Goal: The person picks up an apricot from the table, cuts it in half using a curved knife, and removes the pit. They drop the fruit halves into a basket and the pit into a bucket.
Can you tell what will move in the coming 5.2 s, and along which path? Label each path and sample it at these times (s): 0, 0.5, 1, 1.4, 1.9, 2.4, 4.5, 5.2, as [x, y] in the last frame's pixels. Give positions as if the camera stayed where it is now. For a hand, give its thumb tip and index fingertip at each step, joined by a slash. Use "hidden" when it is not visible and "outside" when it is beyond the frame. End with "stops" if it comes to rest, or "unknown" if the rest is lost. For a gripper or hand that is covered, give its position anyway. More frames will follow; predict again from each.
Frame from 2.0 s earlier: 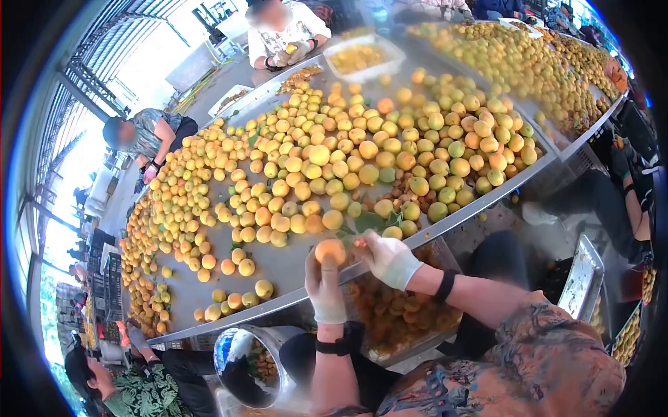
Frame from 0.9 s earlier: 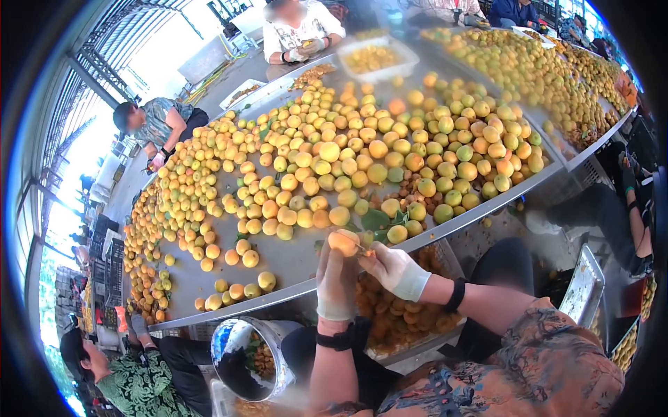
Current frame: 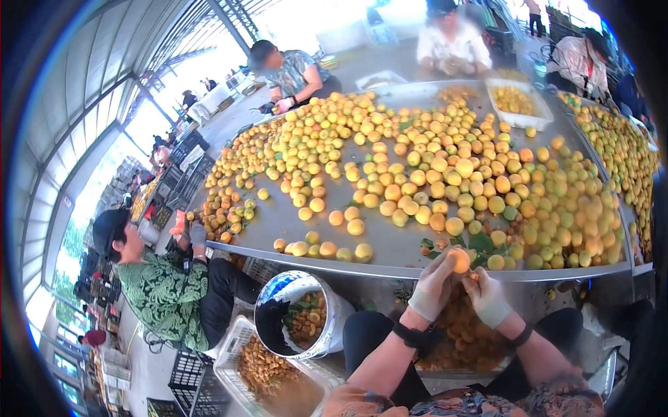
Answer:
curved knife with red handle: [473, 275] [479, 253] [484, 231] [465, 266] [500, 250] [502, 255] [541, 217] [545, 231]
orange apricot: [458, 261] [454, 259] [463, 265] [469, 270] [477, 276] [455, 271] [464, 249] hidden
left hand: [451, 259]/[458, 245] [448, 253]/[447, 243] [471, 262]/[472, 253] [477, 293]/[482, 277] [469, 271]/[473, 261] [454, 265]/[463, 261] [462, 239]/[472, 243] [469, 351]/[458, 351]
right hand: [466, 281]/[471, 276] [472, 273]/[478, 271] [480, 251]/[483, 253] [474, 273]/[481, 270] [492, 262]/[494, 253] [500, 269]/[497, 268] [521, 222]/[520, 233] [531, 243]/[530, 244]

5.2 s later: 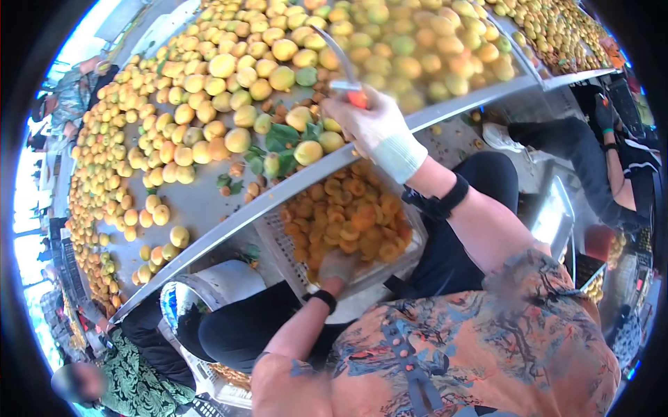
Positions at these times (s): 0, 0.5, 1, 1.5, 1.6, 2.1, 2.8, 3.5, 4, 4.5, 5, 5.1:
curved knife with red handle: [348, 79] [334, 63] [353, 33] [255, 126] [253, 144] [242, 181] [249, 189] [251, 185] [243, 182] [252, 156] [232, 213] [243, 216]
yellow-orange apricot: hidden hidden [207, 129] [246, 161] [244, 172] [230, 209] [206, 201] [211, 174] [204, 175] [207, 186] [218, 192] [220, 193]
left hand: [360, 253]/[351, 256] [278, 182]/[274, 164] [213, 139]/[214, 129] [254, 174]/[239, 141] [249, 185]/[242, 153] [210, 217]/[241, 179] [181, 215]/[217, 175] [191, 191]/[219, 157] [189, 184]/[213, 157] [187, 189]/[226, 175] [272, 180]/[273, 158] [261, 180]/[270, 161]
right hand: [329, 109]/[332, 111] [319, 88]/[322, 97] [341, 59]/[329, 72] [268, 139]/[264, 147] [261, 152]/[259, 162] [250, 193]/[248, 198] [255, 202]/[259, 197] [245, 199]/[255, 180] [239, 200]/[245, 177] [253, 180]/[267, 168] [249, 202]/[253, 191] [254, 202]/[256, 191]

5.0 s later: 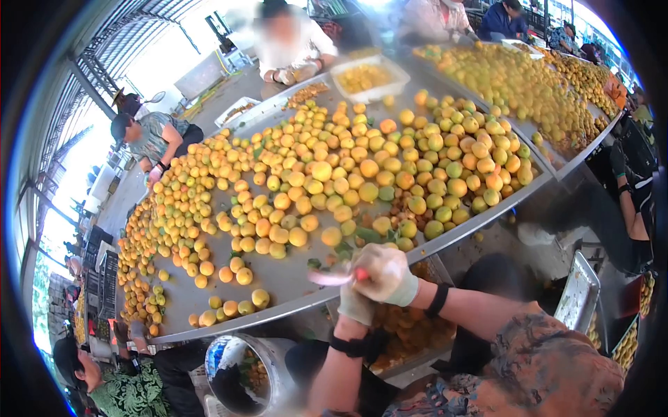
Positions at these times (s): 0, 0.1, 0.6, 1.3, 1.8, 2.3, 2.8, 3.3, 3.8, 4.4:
curved knife with red handle: [344, 277] [352, 281] [366, 266] [397, 216] [408, 185] [405, 179] [370, 224] [344, 260] [377, 215] [393, 203]
yellow-orange apricot: [329, 263] [331, 265] [338, 270] hidden hidden [376, 263] hidden hidden hidden hidden
yellow-green apricot: [260, 298] [260, 298] [260, 298] [260, 298] [260, 298] [260, 298] [248, 299] [333, 264] [348, 258] hidden
golden apricot: [244, 276] [244, 276] [244, 276] [244, 276] [244, 276] [244, 276] [244, 276] [244, 276] [244, 276] [237, 265]
left hand: [365, 265]/[366, 250] [358, 263]/[363, 251] [318, 261]/[347, 260] [383, 264]/[368, 249] [372, 236]/[372, 232] [355, 252]/[344, 241] [271, 294]/[256, 294] [321, 263]/[336, 252] [358, 260]/[342, 242] [252, 272]/[238, 263]
right hand: [358, 272]/[363, 265] [361, 273]/[364, 265] [374, 276]/[380, 268] [371, 225]/[371, 229] [380, 193]/[391, 214] [389, 192]/[395, 209] [371, 239]/[366, 240] [350, 270]/[344, 269] [378, 233]/[376, 238] [391, 210]/[391, 229]

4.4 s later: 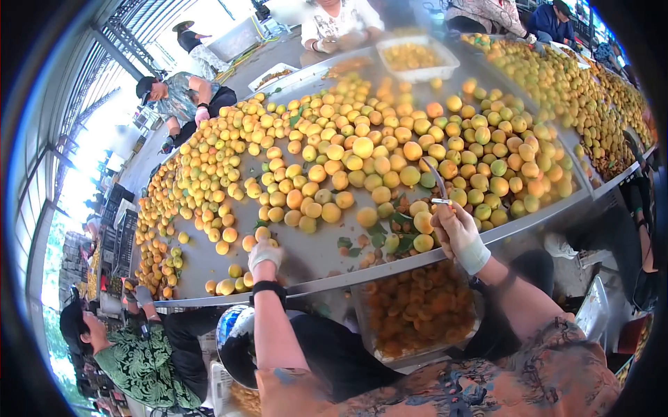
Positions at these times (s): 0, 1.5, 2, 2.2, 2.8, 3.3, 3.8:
curved knife with red handle: [441, 196] [382, 237] [377, 242] [375, 242] [378, 244] hidden hidden
golden apricot: [263, 236] [363, 246] [351, 238] [351, 237] [340, 235] [336, 235] [325, 240]
left hand: [278, 245]/[264, 233] [381, 253]/[366, 232] [353, 246]/[350, 222] [349, 245]/[352, 223] [351, 237]/[336, 216] [341, 230]/[349, 221] [334, 237]/[337, 225]
right hand: [440, 204]/[435, 222] [382, 251]/[383, 246] [376, 256]/[382, 251] [374, 259]/[379, 251] [369, 253]/[371, 246] [361, 251]/[362, 240] [355, 255]/[357, 245]

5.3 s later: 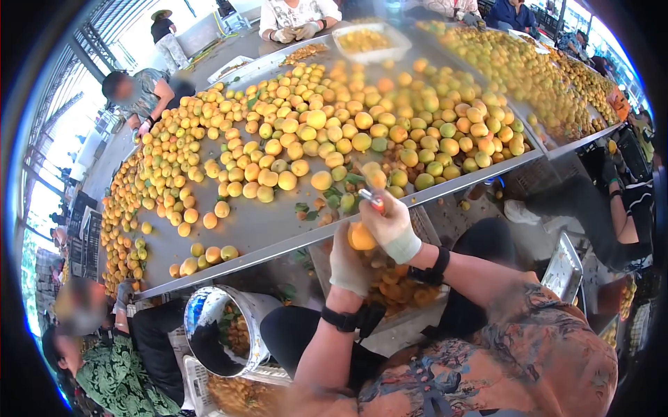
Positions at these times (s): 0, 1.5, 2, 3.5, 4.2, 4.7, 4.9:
curved knife with red handle: [368, 196] [369, 189] [412, 170] [424, 155] [434, 133] [423, 139] [421, 140]
golden apricot: [361, 236] [355, 224] [377, 225] [376, 210] [372, 198] [375, 191] [376, 192]
left hand: [368, 234]/[364, 216] [338, 215]/[359, 221] [370, 219]/[372, 213] [354, 198]/[376, 196] [352, 191]/[369, 192] [379, 187]/[377, 182] [380, 184]/[377, 179]
right hand: [362, 207]/[372, 210] [363, 198]/[365, 202] [378, 181]/[383, 185] [401, 151]/[408, 167] [410, 135]/[419, 154] [404, 139]/[411, 158] [402, 134]/[408, 151]

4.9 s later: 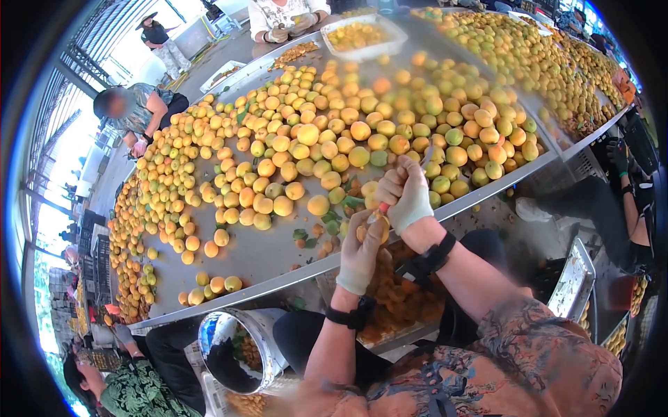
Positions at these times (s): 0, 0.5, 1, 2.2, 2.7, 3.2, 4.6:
curved knife with red handle: [424, 164] [396, 167] [392, 180] [377, 184] [366, 217] [357, 232] [363, 240]
golden apricot: [374, 229] [352, 231] hidden hidden hidden hidden hidden
greenish apricot: hidden hidden hidden [339, 199] [346, 228] [344, 245] [343, 227]
left hand: [378, 222]/[375, 212] [347, 208]/[354, 226] [315, 216]/[314, 212] [336, 199]/[342, 188] [328, 228]/[347, 213] [337, 249]/[346, 228] [342, 235]/[341, 209]
right hand: [401, 157]/[408, 179] [380, 179]/[390, 193] [383, 191]/[389, 200] [378, 197]/[375, 210] [368, 228]/[366, 235] [359, 242]/[359, 247] [353, 250]/[357, 235]

